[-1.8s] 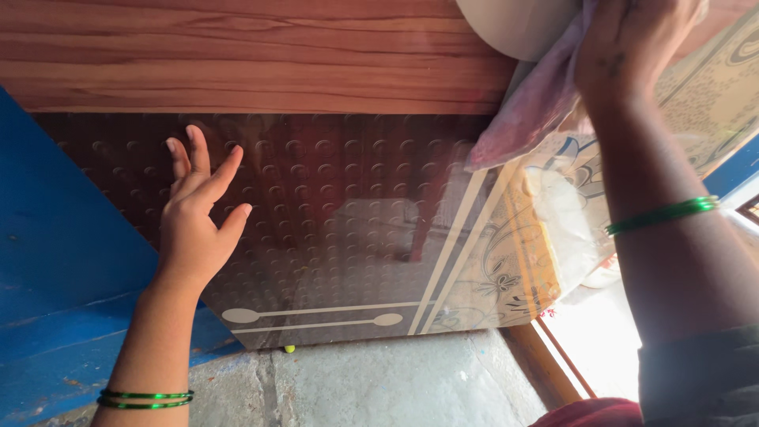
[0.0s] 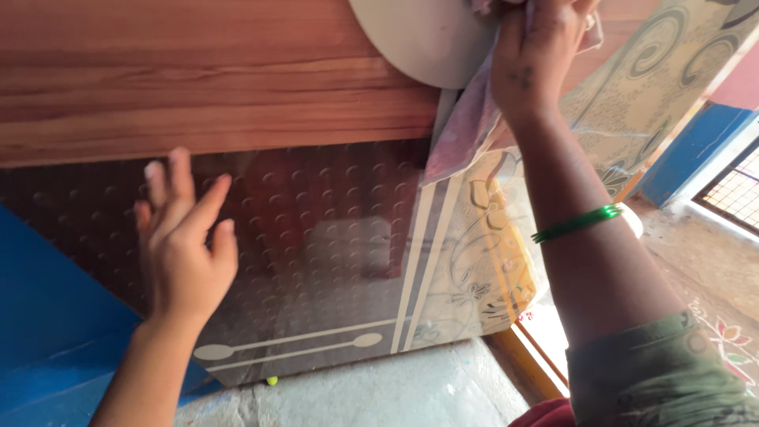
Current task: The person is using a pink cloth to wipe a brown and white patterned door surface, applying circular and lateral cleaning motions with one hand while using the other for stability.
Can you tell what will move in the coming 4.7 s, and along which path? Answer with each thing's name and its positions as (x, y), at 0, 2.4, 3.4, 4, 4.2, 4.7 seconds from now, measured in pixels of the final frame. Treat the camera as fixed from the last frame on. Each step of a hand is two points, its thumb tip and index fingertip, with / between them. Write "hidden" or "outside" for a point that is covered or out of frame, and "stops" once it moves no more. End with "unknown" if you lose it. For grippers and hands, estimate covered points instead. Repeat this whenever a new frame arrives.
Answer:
pink cloth: hidden (500, 122) (512, 122) (465, 35) (580, 86) outside
left hand: (234, 221)/(233, 175) (364, 46)/outside (364, 47)/outside (367, 46)/outside (380, 44)/outside (386, 48)/outside

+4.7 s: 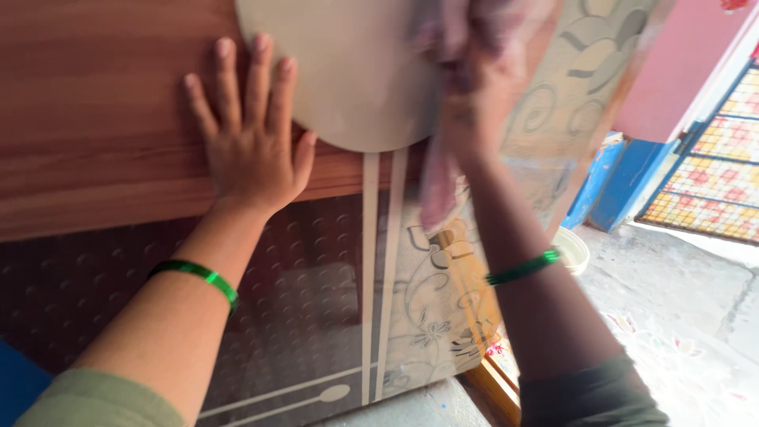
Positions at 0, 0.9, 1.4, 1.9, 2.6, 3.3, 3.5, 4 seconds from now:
pink cloth: (457, 65) (542, 197) (457, 70) (524, 87) (210, 234) (208, 242) (301, 240) (222, 290)
left hand: (311, 131)/(285, 59) (380, 113)/(373, 40) (377, 120)/(367, 48) (240, 220)/(164, 136) (177, 306)/(149, 265) (182, 301)/(158, 263) (181, 300)/(157, 261) (167, 290)/(166, 258)
right hand: (458, 79)/(462, 37) (544, 168)/(564, 151) (431, 90)/(444, 44) (492, 98)/(509, 67) (248, 248)/(233, 241) (240, 228)/(219, 213) (288, 175)/(280, 168) (253, 292)/(240, 292)

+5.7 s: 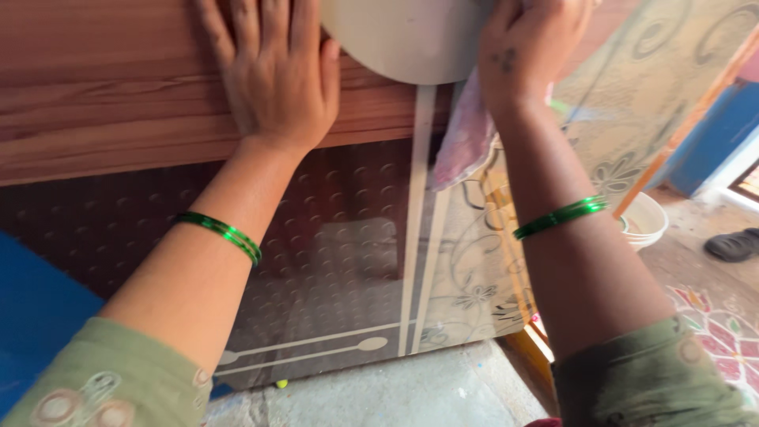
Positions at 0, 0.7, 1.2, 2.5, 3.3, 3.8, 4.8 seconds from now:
pink cloth: (468, 130) (601, 94) (445, 58) (566, 77) (425, 52) (522, 135) (477, 123)
left hand: (335, 37)/outside (340, 40)/outside (336, 42)/outside (338, 44)/outside (332, 51)/outside (327, 48)/(316, 16) (282, 187)/(276, 138)
right hand: (517, 1)/(524, 13) (634, 56)/outside (459, 24)/(461, 4) (578, 48)/(592, 14) (446, 53)/(452, 46) (579, 11)/outside (423, 59)/(427, 50)

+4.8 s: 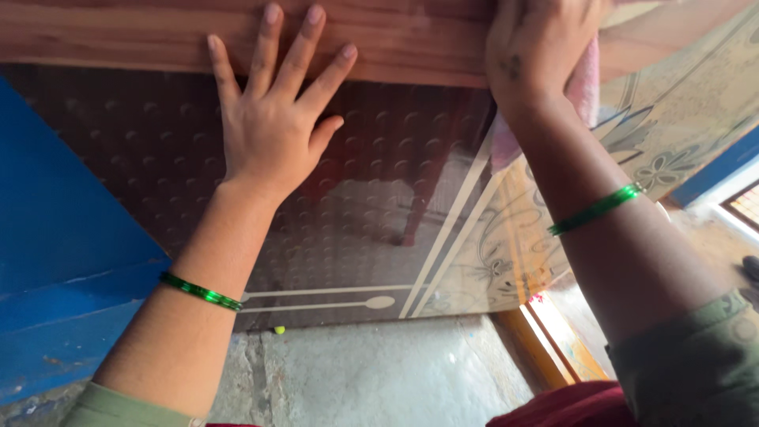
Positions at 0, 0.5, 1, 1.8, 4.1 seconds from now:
pink cloth: (579, 83) (353, 65) (364, 43) (381, 6) (297, 19)
left hand: (341, 122)/(354, 59) (289, 136)/(301, 87) (284, 145)/(294, 116) (282, 155)/(291, 136) (211, 139)/(127, 58)
right hand: outside (407, 65)/(389, 59) unknown

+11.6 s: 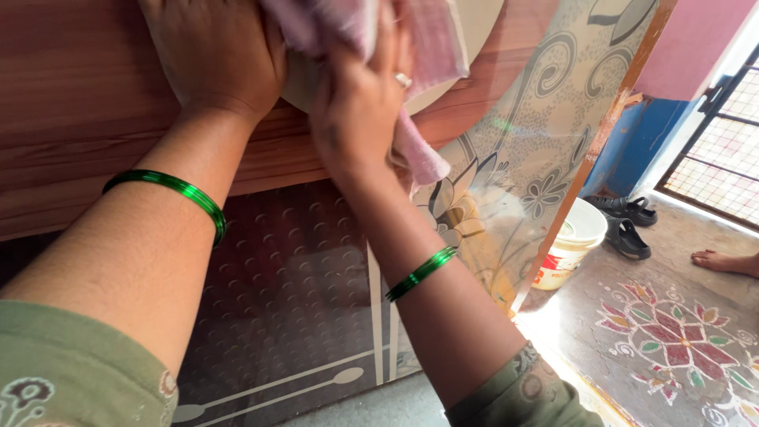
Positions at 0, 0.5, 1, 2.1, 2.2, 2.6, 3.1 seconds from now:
pink cloth: (385, 47) (552, 72) (325, 51) (308, 74) (373, 76) (367, 162) (332, 218)
right hand: (342, 62)/(338, 19) (524, 72)/(554, 46) (327, 87)/(323, 42) (312, 100)/(300, 69) (362, 87)/(364, 76) (379, 94)/(383, 64) (314, 142)/(314, 135)

